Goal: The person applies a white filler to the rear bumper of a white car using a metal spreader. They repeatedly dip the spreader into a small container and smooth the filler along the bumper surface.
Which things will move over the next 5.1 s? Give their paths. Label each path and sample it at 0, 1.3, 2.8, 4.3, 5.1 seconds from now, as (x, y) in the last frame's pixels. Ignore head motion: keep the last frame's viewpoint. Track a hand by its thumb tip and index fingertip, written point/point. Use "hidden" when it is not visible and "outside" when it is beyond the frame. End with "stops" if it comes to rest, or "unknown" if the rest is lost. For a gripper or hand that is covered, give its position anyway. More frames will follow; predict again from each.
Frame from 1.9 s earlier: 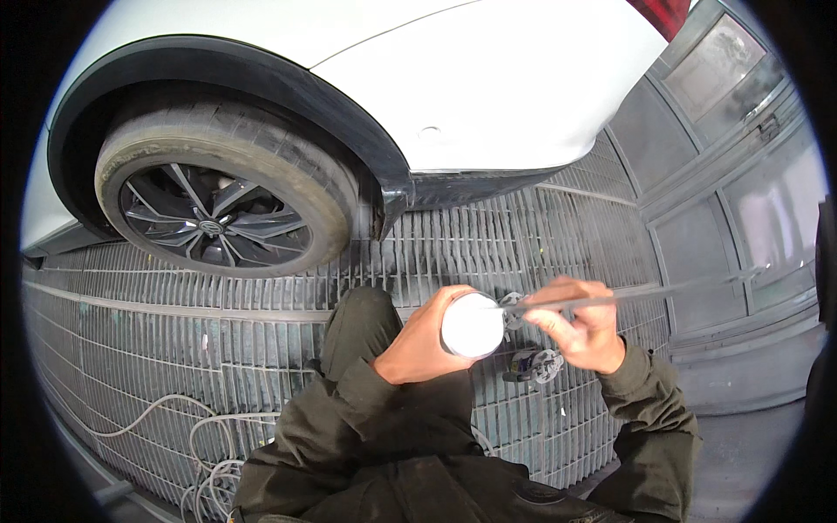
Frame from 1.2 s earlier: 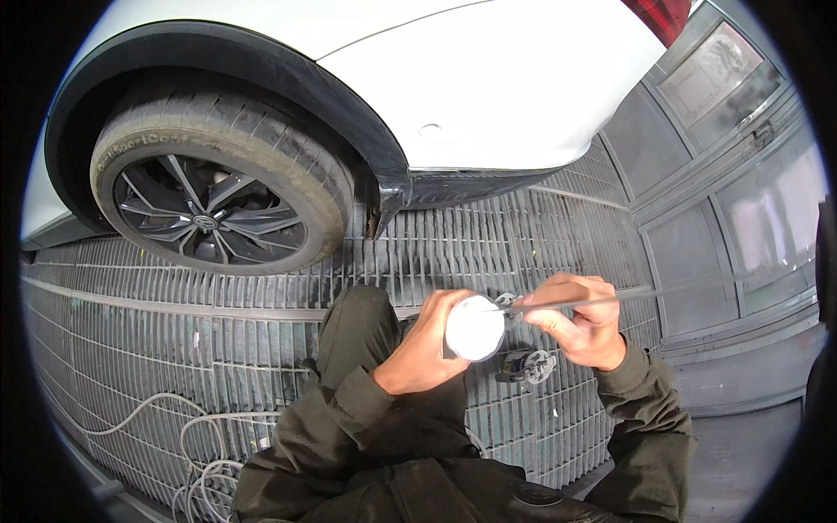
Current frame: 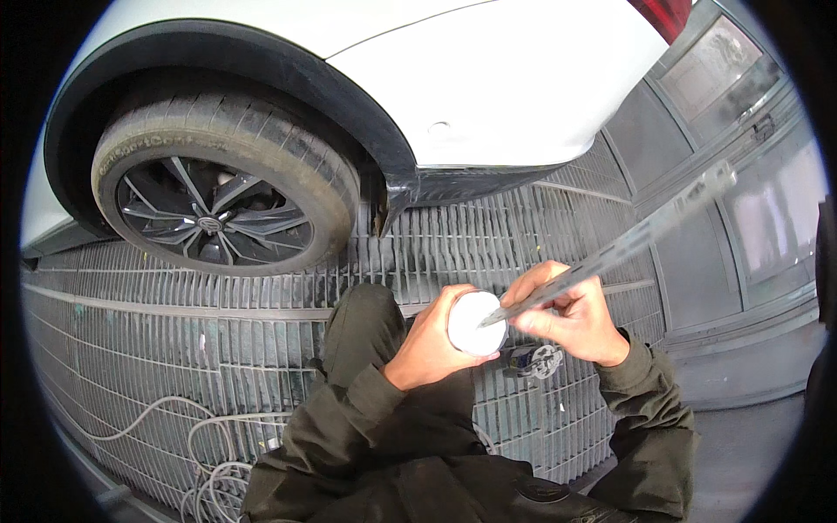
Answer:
small cup of white paint: (476, 324) (480, 325) (481, 280) (475, 292) (470, 309)
long metal mixing stick: (604, 258) (634, 316) (607, 271) (635, 253) (614, 289)
left hand: (492, 355)/(475, 291) (488, 363)/(490, 307) (493, 307)/(482, 266) (487, 319)/(478, 275) (487, 339)/(471, 284)
right hand: (516, 319)/(515, 302) (539, 335)/(528, 319) (534, 295)/(514, 290) (556, 293)/(543, 288) (514, 324)/(507, 311)

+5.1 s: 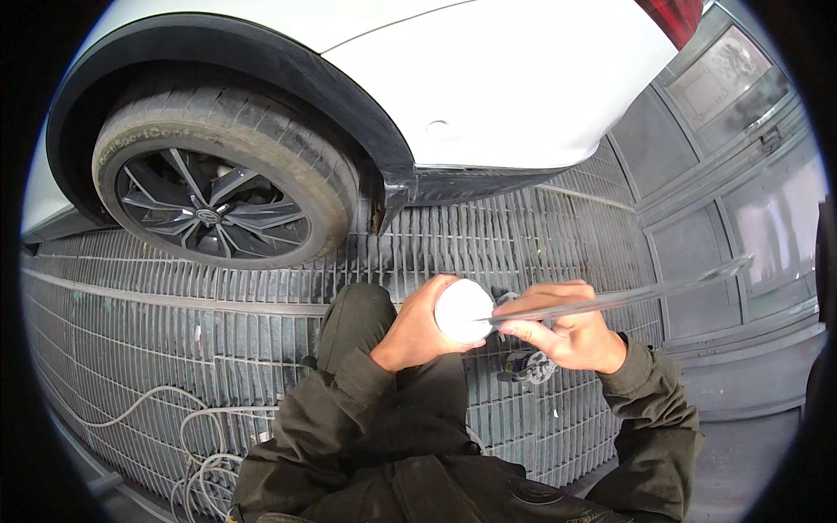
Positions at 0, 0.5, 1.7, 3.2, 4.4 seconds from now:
small cup of white paint: (464, 312) (462, 312) (463, 302) (466, 302) (484, 140)
long metal mixing stick: (612, 299) (601, 299) (616, 316) (616, 292) (640, 93)
left hand: (480, 344)/(466, 287) (480, 345)/(466, 288) (476, 324)/(449, 270) (479, 331)/(456, 268) (506, 175)/(470, 120)
right hand: (506, 331)/(500, 317) (505, 323)/(503, 313) (516, 323)/(518, 310) (512, 321)/(509, 308) (558, 109)/(560, 78)

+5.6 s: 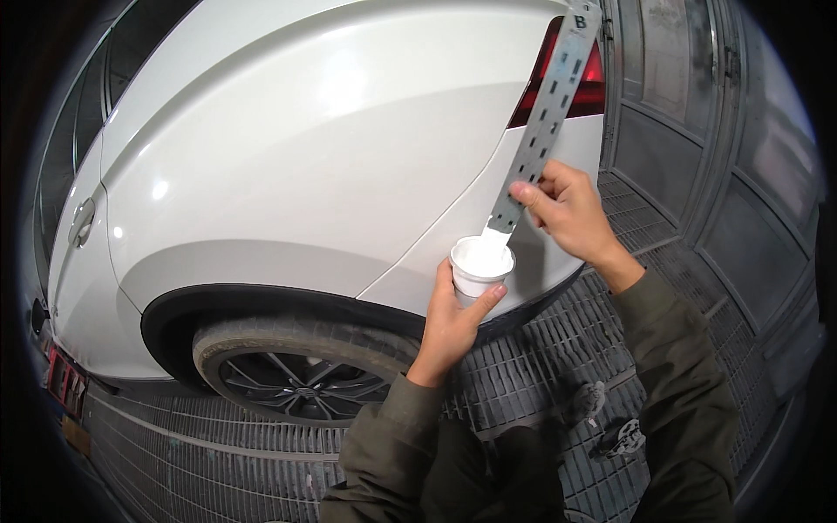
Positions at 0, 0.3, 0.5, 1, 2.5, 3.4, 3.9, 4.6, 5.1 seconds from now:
small cup of white paint: (480, 267) (472, 262) (466, 262) (463, 258) (460, 259) (447, 253) (447, 267) stops
long metal mixing stick: (543, 124) (522, 121) (512, 130) (515, 129) (522, 136) (515, 125) (481, 145) (480, 159) (480, 165)
left hand: (501, 286)/(472, 252) (494, 280)/(464, 250) (492, 277)/(460, 249) (491, 274)/(458, 248) (491, 265)/(459, 252) (477, 260)/(449, 245) (475, 278)/(438, 259) (470, 277)/(429, 265) (473, 276)/(431, 268)
right hand: (511, 186)/(515, 192) (494, 183)/(499, 193) (483, 195)/(487, 204) (491, 179)/(494, 190) (501, 149)/(498, 162) (489, 149)/(486, 159) (464, 213)/(469, 218) (462, 206)/(465, 210) (462, 205)/(468, 212)

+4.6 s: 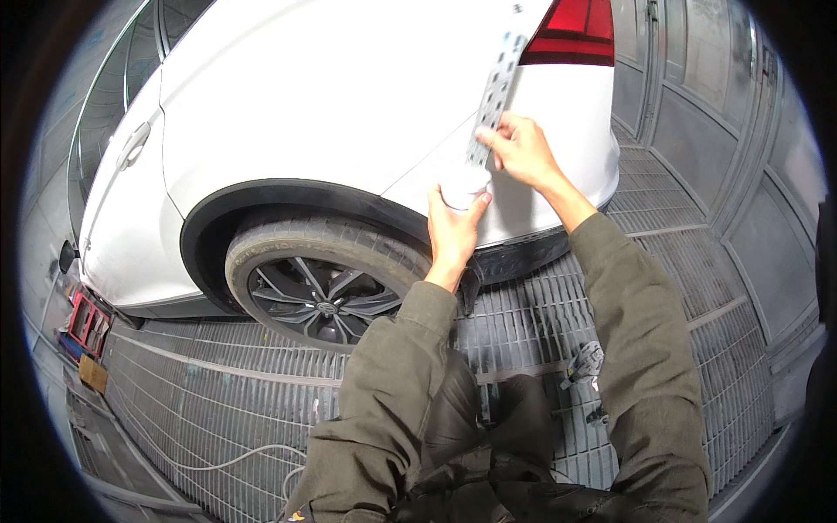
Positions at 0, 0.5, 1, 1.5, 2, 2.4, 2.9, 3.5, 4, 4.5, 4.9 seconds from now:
long metal mixing stick: (496, 92) (496, 96) (519, 87) (510, 93) (498, 107) (514, 87) (521, 80) (521, 71) (486, 85) (520, 84) (495, 114)
right hand: (478, 128)/(482, 134) (478, 128)/(485, 136) (501, 96)/(499, 107) (501, 99)/(500, 111) (502, 103)/(496, 110) (497, 100)/(490, 106) (490, 96)/(491, 112) (486, 103)/(492, 120) (476, 124)/(481, 130) (500, 101)/(499, 110) (504, 100)/(498, 105)

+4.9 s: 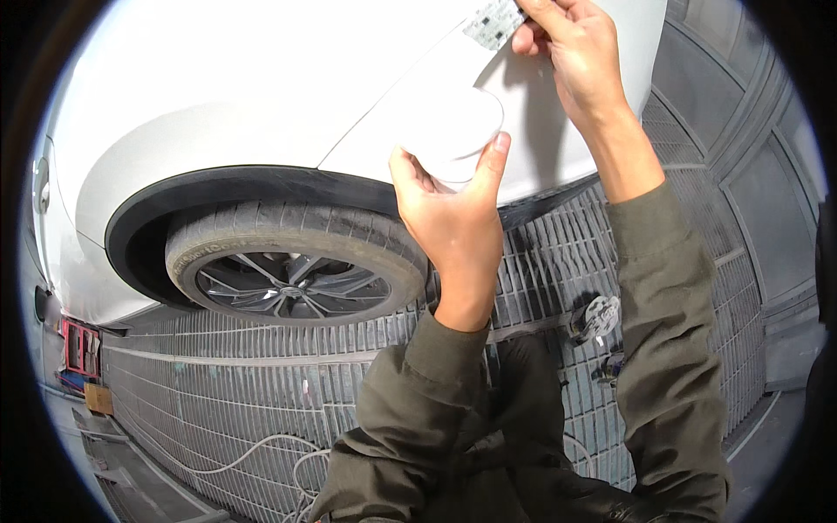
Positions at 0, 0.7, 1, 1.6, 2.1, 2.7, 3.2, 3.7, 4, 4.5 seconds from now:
small cup of white paint: (454, 135) (517, 343) (498, 370) (483, 385) (535, 373) (593, 354) stops
long metal mixing stick: (500, 20) (414, 224) (375, 267) (387, 299) (486, 245) (600, 160) stops
paint can with grey pouring lid: (595, 319) (595, 319) (595, 319) (594, 336) (641, 353) (682, 378) (682, 364) (684, 356) (687, 351) (692, 348)
left hand: (502, 136)/(447, 128) (539, 373)/(528, 308) (518, 394)/(504, 341) (504, 409)/(488, 361) (549, 398)/(527, 348) (606, 389)/(582, 326) stops
right hand: outside/(505, 6) (619, 225)/(611, 221) (599, 328)/(596, 336) (626, 310)/(609, 314) (669, 342)/(688, 324) (766, 385)/(793, 309) (794, 350)/(797, 299) (806, 339)/(804, 293) (810, 334)/(807, 288) (810, 337)/(808, 285)

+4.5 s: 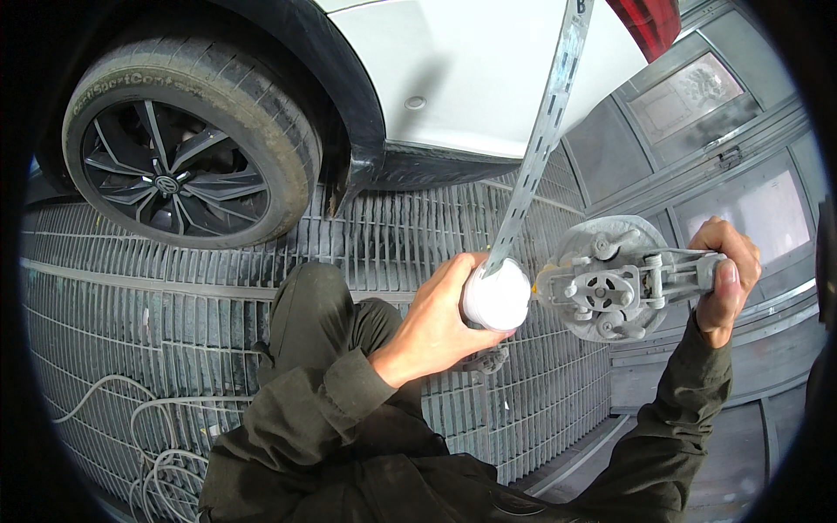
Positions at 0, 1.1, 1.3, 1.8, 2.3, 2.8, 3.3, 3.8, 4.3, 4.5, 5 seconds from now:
small cup of white paint: (496, 295) (492, 296) (487, 294) (467, 294) (351, 329) (372, 334) (412, 331) (414, 311) (415, 308) (417, 311) (419, 315)
long metal mixing stick: (547, 131) (537, 138) (529, 136) (501, 146) (301, 171) (332, 184) (517, 206) (577, 313) (571, 321) (571, 313) (562, 278)
paint can with grey pouring lid: (612, 280) (620, 272) (620, 269) (616, 271) (465, 297) (468, 318) (469, 315) (470, 310) (473, 302) stops
left hand: (509, 334)/(491, 264) (505, 333)/(485, 265) (501, 333)/(480, 263) (475, 329)/(460, 268) (370, 361)/(352, 300) (386, 369)/(381, 307) (415, 367)/(420, 304) (423, 341)/(414, 278) (425, 341)/(417, 276) (426, 343)/(420, 278) (428, 346)/(421, 282)
right hand: (719, 266)/(706, 257) (738, 281)/(717, 248) (741, 277)/(717, 244) (728, 261)/(695, 246) (484, 291)/(488, 298) (473, 308)/(485, 306) (460, 288)/(456, 274) (471, 321)/(468, 307) (476, 323)/(479, 309) (478, 321)/(482, 306) (471, 308)/(472, 297)

